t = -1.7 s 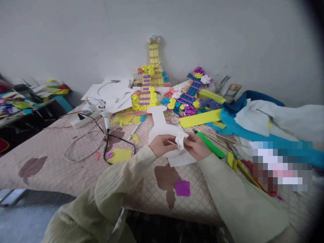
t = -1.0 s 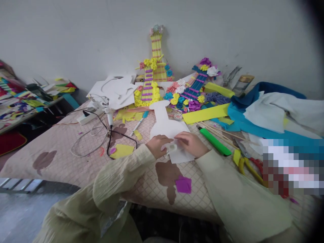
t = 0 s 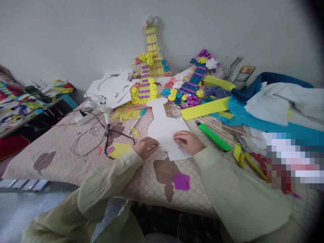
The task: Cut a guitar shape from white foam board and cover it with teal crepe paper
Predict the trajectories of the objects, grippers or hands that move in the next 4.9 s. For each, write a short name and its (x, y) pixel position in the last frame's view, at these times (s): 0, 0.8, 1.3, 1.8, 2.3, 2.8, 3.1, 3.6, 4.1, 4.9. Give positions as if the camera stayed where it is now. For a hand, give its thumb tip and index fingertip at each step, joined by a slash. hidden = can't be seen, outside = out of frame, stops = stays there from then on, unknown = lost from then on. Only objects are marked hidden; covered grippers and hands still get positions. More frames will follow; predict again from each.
crumpled white tissue: (154, 146) (155, 148) (169, 146) (165, 146) (162, 148) (161, 154) (165, 151) (165, 154) hidden hidden
left hand: (157, 146)/(160, 146) (157, 148)/(156, 145) (167, 147)/(164, 144) (167, 148)/(166, 143) (162, 147)/(161, 144) (159, 150)/(165, 149) (165, 153)/(170, 152) (165, 151)/(168, 151) (166, 150)/(165, 152) (156, 154)/(160, 153)
right hand: (177, 139)/(173, 141) (176, 139)/(172, 139) (173, 143)/(172, 145) (172, 147)/(165, 145) (180, 137)/(178, 136) (176, 141)/(173, 140) stops

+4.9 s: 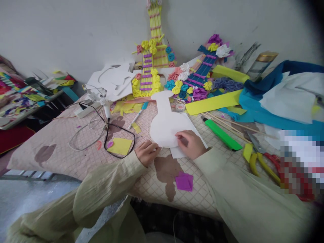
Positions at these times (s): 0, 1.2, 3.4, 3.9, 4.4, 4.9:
left hand: (157, 151)/(161, 150) (151, 128)/(151, 131) (151, 128)/(153, 130) (150, 136)/(153, 138) (152, 144)/(156, 145) (157, 149)/(162, 149)

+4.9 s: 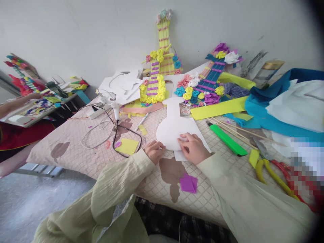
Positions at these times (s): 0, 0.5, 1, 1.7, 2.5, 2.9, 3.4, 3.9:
left hand: (162, 150)/(167, 150) (163, 148)/(165, 148) (164, 150)/(167, 151) (162, 147)/(164, 147) (170, 150)/(173, 151) (171, 151)/(174, 151) (175, 151)/(177, 152) (175, 151)/(177, 152)

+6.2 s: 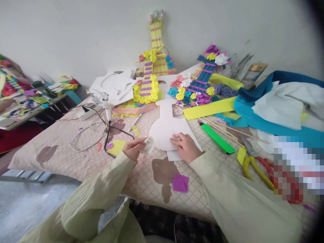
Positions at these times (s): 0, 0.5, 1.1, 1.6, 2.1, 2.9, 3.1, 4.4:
crumpled white tissue: (148, 144) (149, 141) (150, 144) (153, 141) (155, 138) (153, 132) (156, 136) (155, 141)
left hand: (145, 144)/(147, 139) (148, 142)/(153, 136) (146, 148)/(153, 136) (155, 145)/(157, 145) (152, 142)/(156, 140) (154, 140)/(159, 140) (155, 142)/(160, 142) (153, 146)/(156, 147)
right hand: (178, 144)/(168, 141) (177, 144)/(168, 141) (178, 145)/(168, 141) (178, 146)/(168, 141) (176, 150)/(171, 138) (180, 142)/(174, 136) (180, 142)/(173, 137) (180, 142)/(172, 140)

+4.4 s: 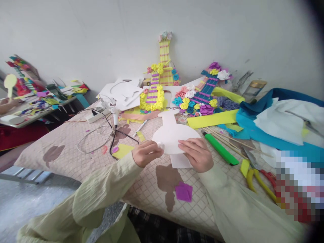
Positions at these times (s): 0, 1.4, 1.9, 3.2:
white foam board guitar cutout: (172, 132) (173, 132) (172, 133) (188, 126)
crumpled white tissue: (161, 147) (154, 140) (160, 145) (134, 96)
left hand: (160, 152)/(162, 152) (152, 145)/(159, 146) (156, 151)/(164, 151) (137, 103)/(135, 102)
right hand: (185, 150)/(177, 147) (187, 151)/(179, 147) (186, 151)/(179, 148) (211, 143)/(205, 134)

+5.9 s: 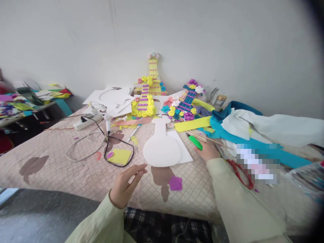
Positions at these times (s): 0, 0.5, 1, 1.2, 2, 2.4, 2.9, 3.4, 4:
white foam board guitar cutout: (161, 143) (161, 143) (173, 134) (178, 130) (178, 129) (180, 125) (176, 111) (167, 124) (171, 127)
green utility knife: (195, 142) (182, 134) (197, 134) (205, 131) (205, 133) (205, 133) (202, 135) (188, 138) (192, 147)
left hand: (142, 173)/(147, 166) (146, 150)/(142, 144) (158, 140)/(157, 132) (163, 128)/(163, 126) (162, 129)/(166, 126) (164, 134)/(168, 126) (154, 128)/(149, 122) (155, 129)/(152, 126) (159, 132)/(154, 129)
right hand: (195, 146)/(195, 137) (180, 138)/(183, 139) (190, 133)/(191, 132) (198, 130)/(199, 129) (195, 131)/(197, 131) (196, 130)/(199, 131) (202, 129)/(197, 129) (181, 132)/(184, 130) (188, 131)/(185, 136)

